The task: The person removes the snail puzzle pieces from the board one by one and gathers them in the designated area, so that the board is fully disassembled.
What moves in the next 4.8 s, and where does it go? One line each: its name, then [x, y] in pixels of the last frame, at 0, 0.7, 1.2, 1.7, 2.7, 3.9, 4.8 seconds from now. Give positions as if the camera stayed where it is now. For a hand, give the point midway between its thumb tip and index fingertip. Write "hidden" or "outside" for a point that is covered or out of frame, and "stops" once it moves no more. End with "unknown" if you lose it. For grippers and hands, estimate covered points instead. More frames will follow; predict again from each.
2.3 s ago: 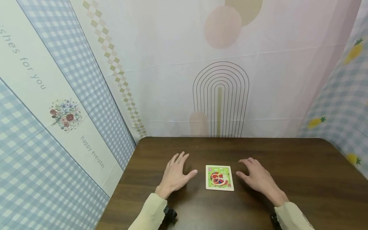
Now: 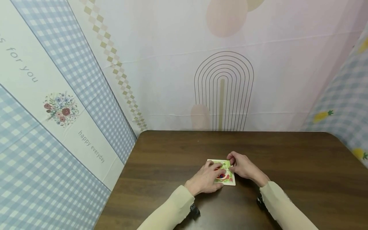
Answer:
green corner puzzle piece: [227, 165] [236, 164] [259, 165] [267, 165] stops
right hand: [230, 165] [238, 166] [261, 166] [270, 166] [262, 162] [230, 173] [230, 172]

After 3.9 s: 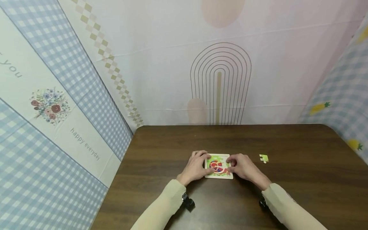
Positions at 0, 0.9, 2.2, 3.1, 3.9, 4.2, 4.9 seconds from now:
green and red edge puzzle piece: [226, 165] [226, 165] [225, 165] [226, 165] [225, 164] [226, 163] [238, 169]
right hand: [227, 167] [228, 166] [226, 165] [227, 166] [227, 165] [228, 165] [241, 170]

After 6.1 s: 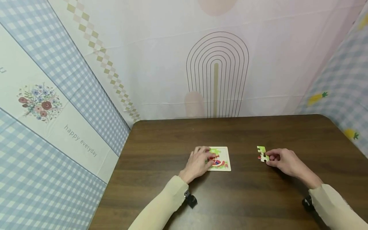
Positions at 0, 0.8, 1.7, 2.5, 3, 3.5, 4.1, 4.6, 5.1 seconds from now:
red and green corner puzzle piece: [225, 165] [225, 165] [225, 165] [225, 165] [224, 164] [224, 161] [224, 161] [225, 163] [239, 162]
right hand: [267, 159] [266, 159] [255, 158] [228, 165] [226, 166] [226, 164] [225, 164] [225, 165] [240, 165]

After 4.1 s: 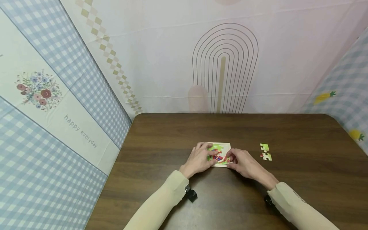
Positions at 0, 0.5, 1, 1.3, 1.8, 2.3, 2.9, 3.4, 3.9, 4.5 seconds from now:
red and green corner puzzle piece: [227, 160] [227, 161] [242, 161] [255, 165] [267, 168] [269, 168] [269, 168] hidden hidden [269, 168]
right hand: [227, 162] [228, 163] [243, 164] [255, 168] [267, 170] [270, 170] [270, 169] [255, 162] [229, 153] [223, 149]

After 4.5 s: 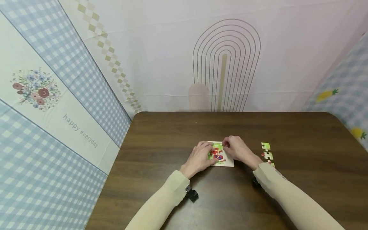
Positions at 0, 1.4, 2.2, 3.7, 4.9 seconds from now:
green edge puzzle piece: [220, 146] [220, 145] [219, 145] [253, 144] [253, 142]
right hand: [224, 147] [225, 146] [226, 145] [259, 146] [230, 144]

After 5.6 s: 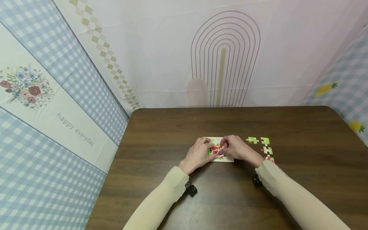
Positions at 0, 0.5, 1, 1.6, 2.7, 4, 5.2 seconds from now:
red snail-shell puzzle piece: [220, 149] [219, 150] [219, 149] [219, 147] [242, 150] [254, 151] [254, 151]
right hand: [221, 150] [221, 151] [222, 150] [222, 149] [245, 151] [256, 152] [222, 157]

